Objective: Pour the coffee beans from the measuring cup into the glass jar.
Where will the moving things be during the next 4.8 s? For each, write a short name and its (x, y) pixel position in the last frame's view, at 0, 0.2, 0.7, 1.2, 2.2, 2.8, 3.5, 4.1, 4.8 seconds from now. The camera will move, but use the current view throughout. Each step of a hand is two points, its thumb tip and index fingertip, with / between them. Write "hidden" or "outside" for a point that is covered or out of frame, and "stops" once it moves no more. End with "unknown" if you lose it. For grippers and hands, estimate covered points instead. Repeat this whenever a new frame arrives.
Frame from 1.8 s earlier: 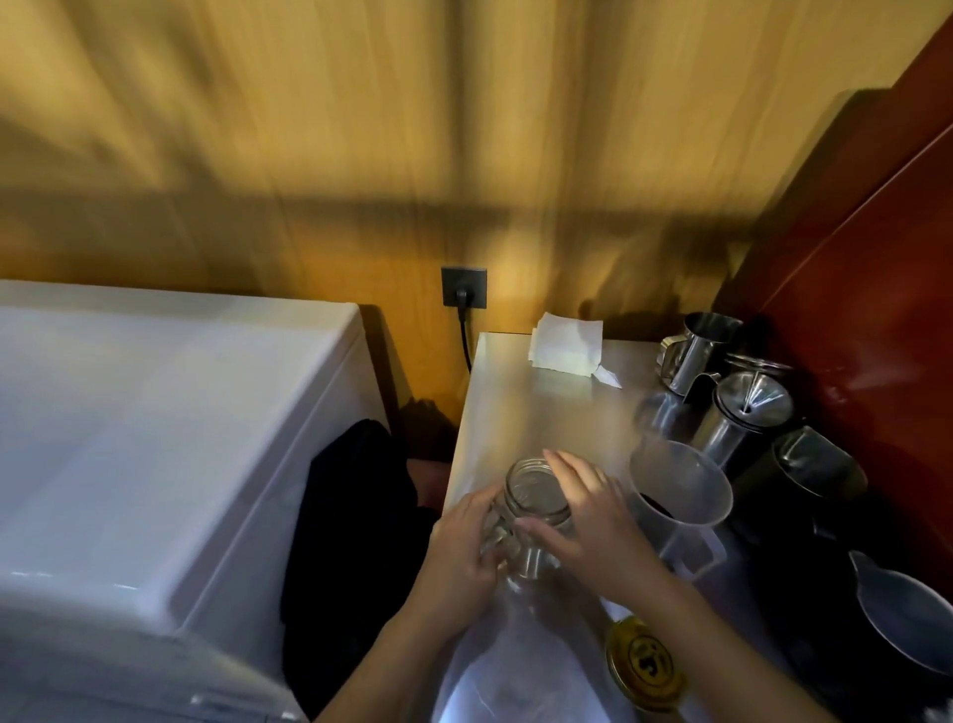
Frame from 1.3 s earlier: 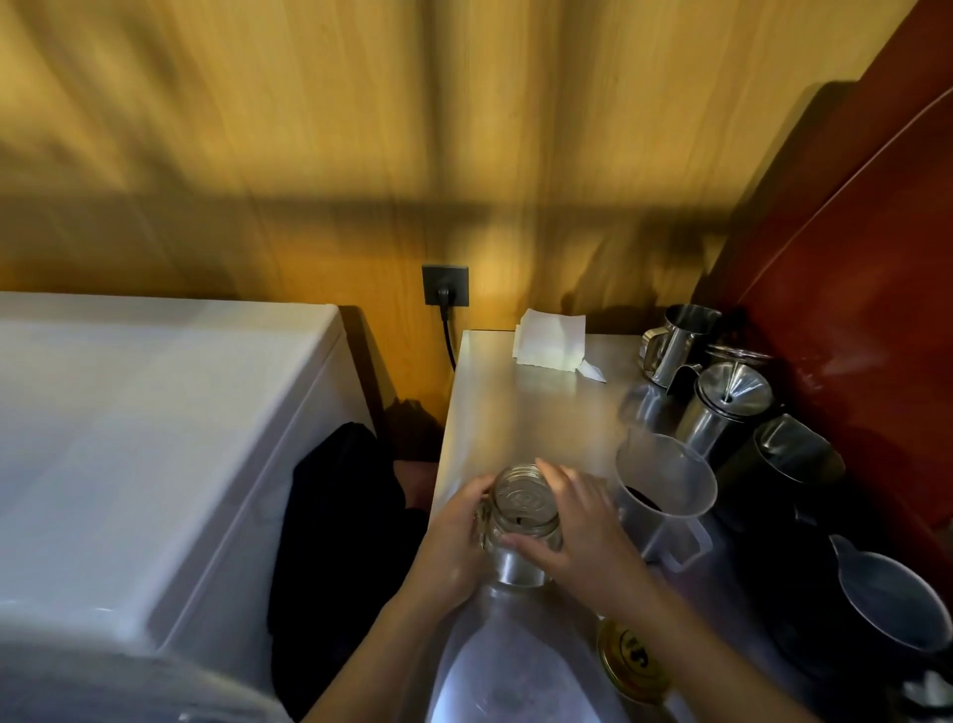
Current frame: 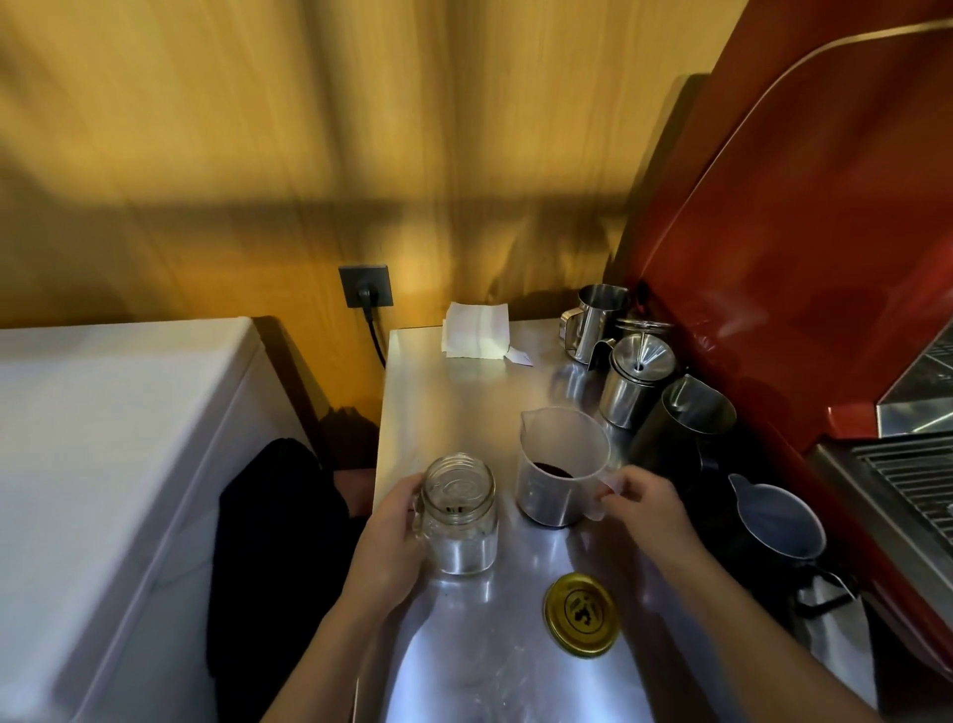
translucent plastic measuring cup: (561, 467) (559, 466) (560, 462) (531, 446) (489, 442) (472, 447) (462, 439) (459, 436) (460, 431)
left hand: (430, 524)/(444, 480) (415, 519)/(434, 497) (427, 527)/(423, 490) (498, 529)/(434, 451) (507, 528)/(452, 471) (501, 526)/(449, 466) (502, 524)/(449, 468) (477, 546)/(432, 481) (463, 549)/(427, 509)
right hand: (598, 501)/(603, 505) (593, 489)/(597, 497) (605, 431)/(594, 437) (533, 400)/(531, 396) (448, 400)/(454, 389) (423, 423)/(437, 400) (434, 437)/(448, 411) (433, 445)/(449, 420) (445, 444)/(465, 423)

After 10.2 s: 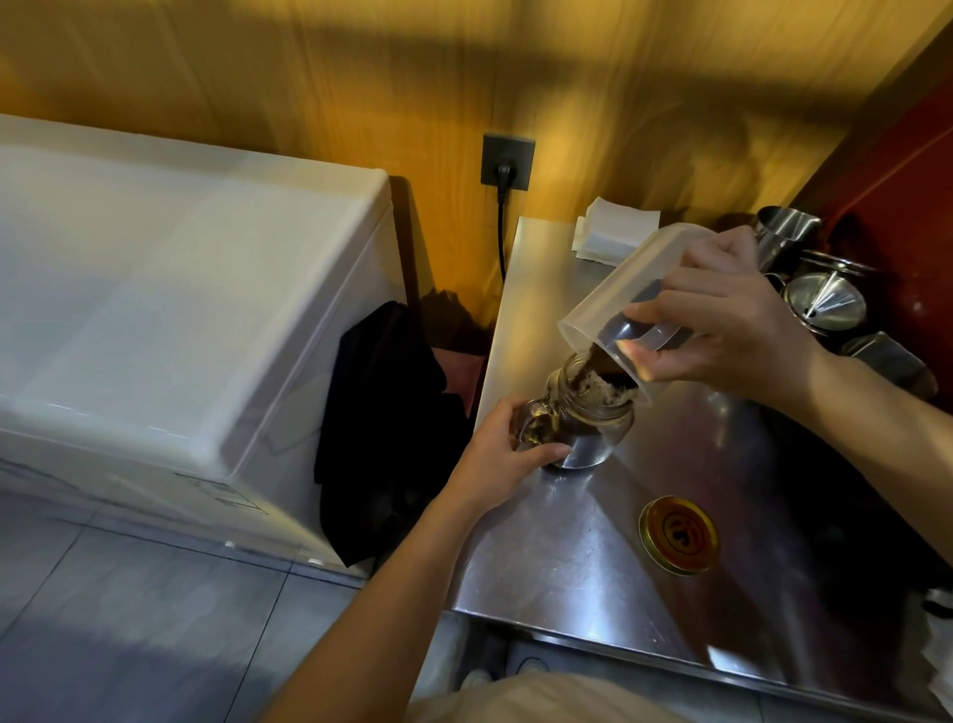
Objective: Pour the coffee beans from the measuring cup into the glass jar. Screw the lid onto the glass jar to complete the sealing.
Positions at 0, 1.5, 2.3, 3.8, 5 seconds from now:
translucent plastic measuring cup: (639, 304) (632, 310) (639, 316) (743, 396) (777, 396)
gold metal jar lid: (679, 534) (679, 534) (679, 534) (679, 534) (685, 489)
left hand: (576, 446)/(548, 407) (567, 450)/(540, 410) (567, 453)/(538, 409) (594, 440)/(558, 377) (598, 442)/(554, 367)
right hand: (616, 328)/(637, 312) (608, 366)/(626, 337) (615, 370)/(634, 346) (781, 397)/(775, 416) (659, 518)/(674, 455)

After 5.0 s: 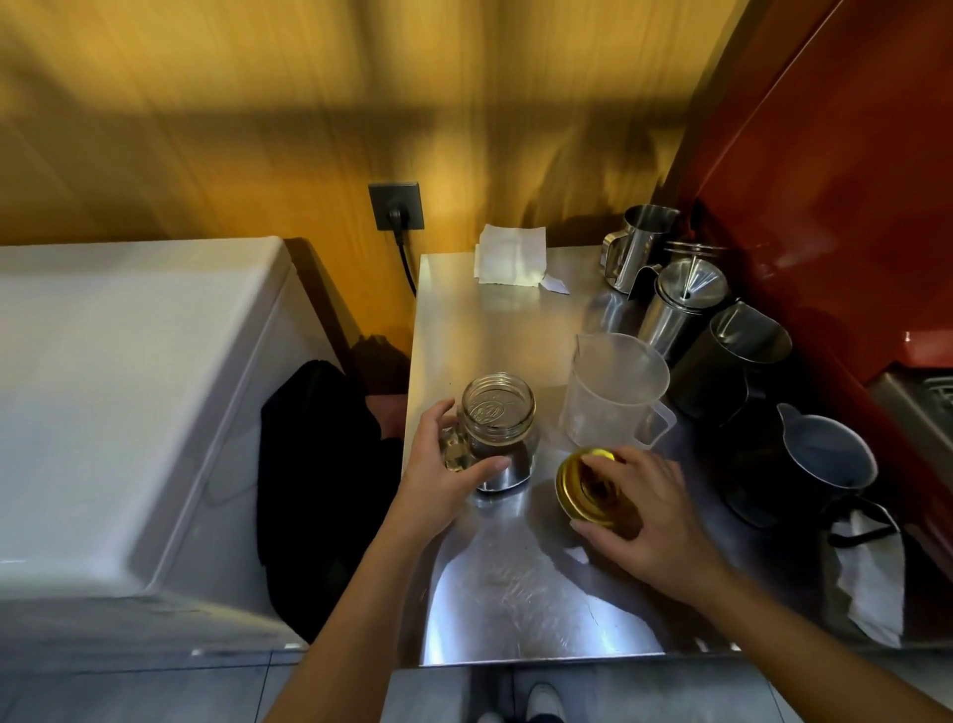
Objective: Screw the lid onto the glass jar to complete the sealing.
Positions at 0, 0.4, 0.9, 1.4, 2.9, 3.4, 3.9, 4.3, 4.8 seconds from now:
gold metal jar lid: (594, 487) (520, 401) (500, 400) (501, 404) (498, 415) (501, 410) stops
left hand: (511, 461)/(460, 397) (522, 459)/(473, 389) (524, 453)/(488, 394) (521, 457)/(484, 397) (523, 456)/(481, 398) (525, 460)/(485, 399) (526, 460)/(484, 397) (527, 457)/(487, 397) (535, 457)/(492, 397)
right hand: (575, 521)/(580, 456) (502, 443)/(502, 369) (494, 435)/(475, 371) (507, 434)/(465, 385) (515, 456)/(451, 404) unknown

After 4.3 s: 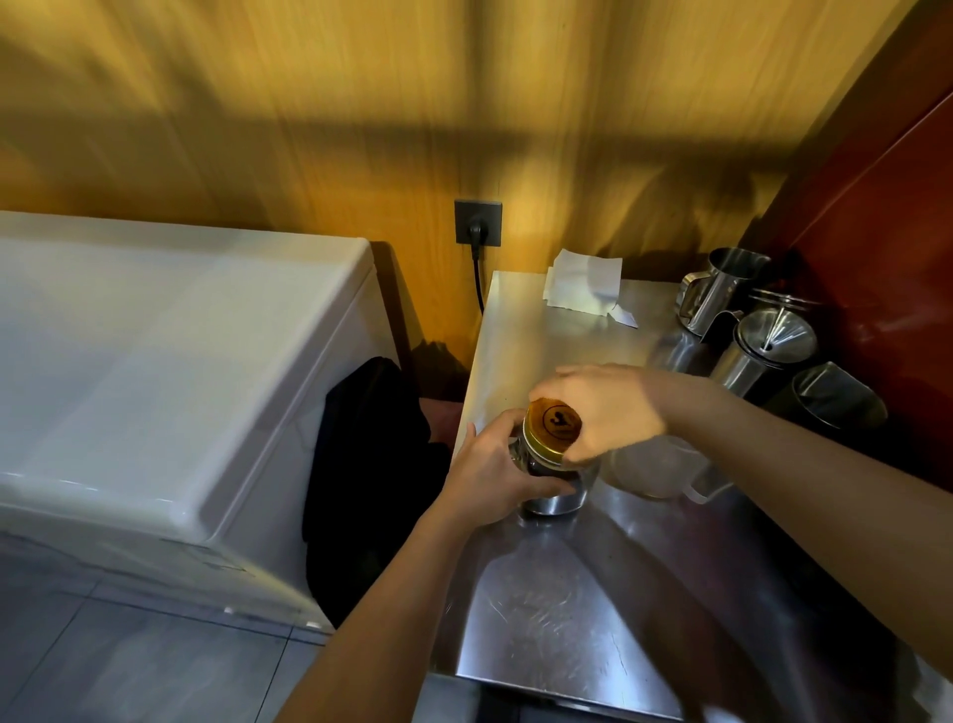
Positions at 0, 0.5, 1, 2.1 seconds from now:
left hand: (576, 486)/(542, 419) (585, 487)/(548, 420) (583, 484)/(545, 414) (577, 495)/(565, 433)
right hand: (557, 459)/(533, 415) (511, 445)/(583, 422) (544, 460)/(527, 414) (531, 463)/(544, 416)

